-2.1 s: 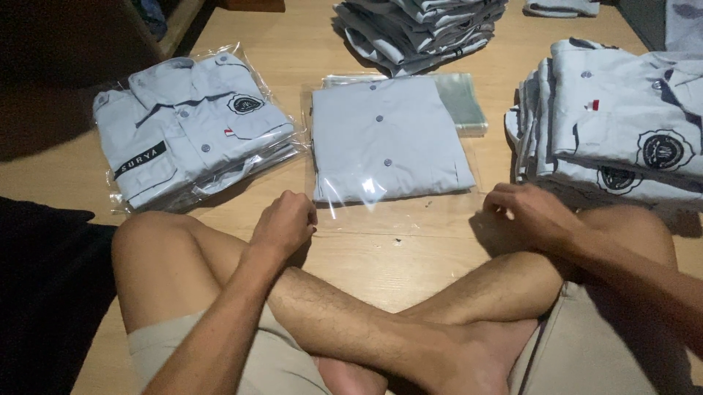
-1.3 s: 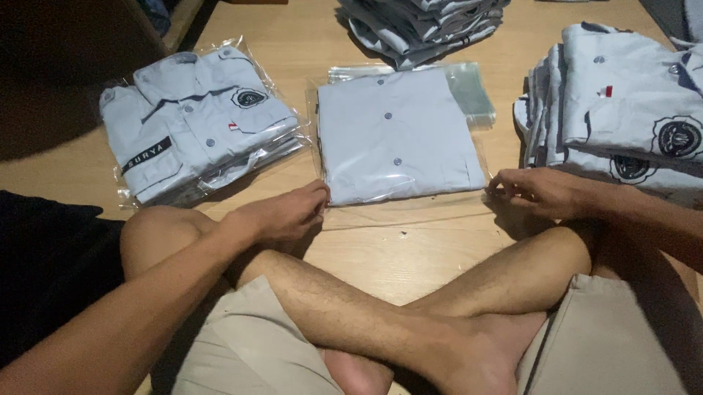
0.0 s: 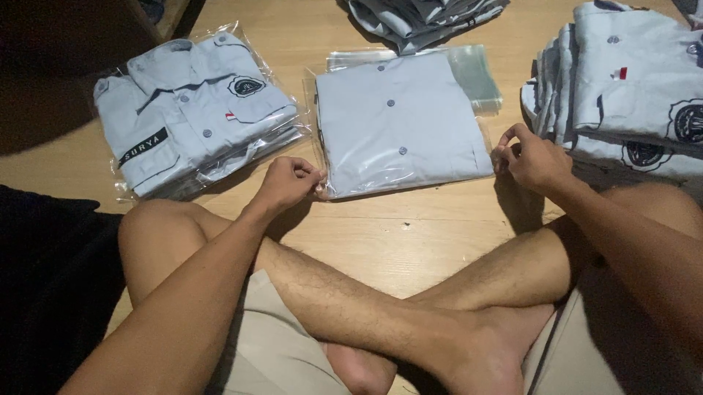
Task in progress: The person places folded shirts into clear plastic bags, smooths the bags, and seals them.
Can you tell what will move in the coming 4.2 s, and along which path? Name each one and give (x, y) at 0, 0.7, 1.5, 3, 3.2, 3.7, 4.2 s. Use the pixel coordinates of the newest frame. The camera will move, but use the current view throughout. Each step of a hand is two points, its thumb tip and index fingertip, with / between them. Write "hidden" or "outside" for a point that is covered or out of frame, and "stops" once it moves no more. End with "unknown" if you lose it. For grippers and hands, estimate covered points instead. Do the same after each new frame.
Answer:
folded light blue shirt in clear bag: (401, 125) (401, 126) (401, 139) (412, 89) (416, 118) (401, 185) (354, 102)
left hand: (319, 174)/(317, 177) (320, 175)/(322, 175) (319, 175)/(307, 167) (334, 113)/(327, 83) (324, 105)/(307, 51) (336, 173)/(330, 180) (290, 136)/(258, 100)
right hand: (504, 146)/(506, 143) (520, 147)/(522, 141) (430, 197)/(456, 168) (496, 119)/(507, 91) (539, 112)/(527, 94) (473, 176)/(481, 189) (431, 134)/(443, 80)

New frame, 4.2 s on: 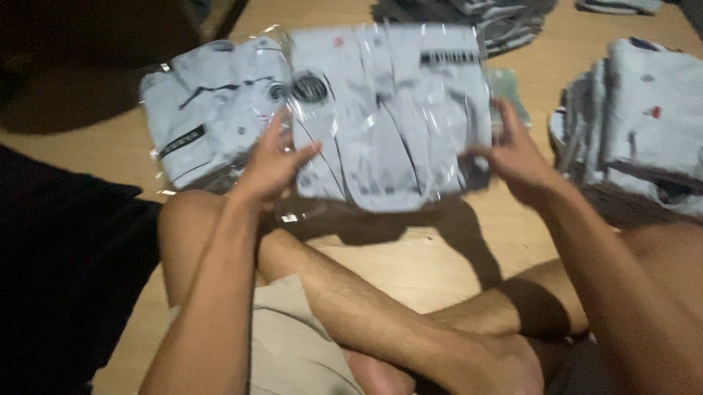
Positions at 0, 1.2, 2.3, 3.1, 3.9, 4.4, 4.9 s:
folded light blue shirt in clear bag: (387, 115) (212, 83) (231, 86) stops
clear plastic bag: hidden hidden hidden (461, 127) (446, 162) (437, 174) (422, 197)
left hand: (326, 143)/(297, 106) (160, 129)/(113, 111) (391, 223)/(361, 178) (415, 135)/(438, 81) (394, 176)/(414, 137) (396, 182)/(413, 177) (366, 200)/(383, 214)
right hand: (464, 155)/(480, 103) (311, 90)/(325, 58) (497, 126)/(496, 108) (498, 146)/(506, 124) (479, 191)/(486, 168) (483, 129)/(466, 144) (456, 104)/(455, 119)

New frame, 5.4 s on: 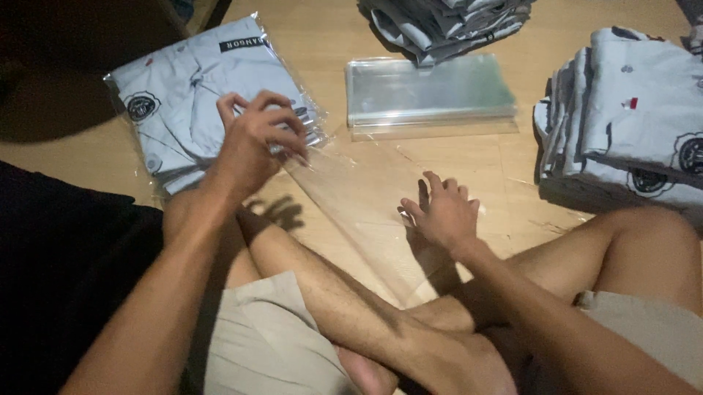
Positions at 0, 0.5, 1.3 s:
clear plastic bag: (395, 214) (280, 198) (288, 165)
left hand: (299, 153)/(307, 156) (199, 85)/(219, 114) (153, 76)/outside
right hand: (404, 198)/(427, 174) (379, 168)/(373, 185) (351, 170)/(355, 176)

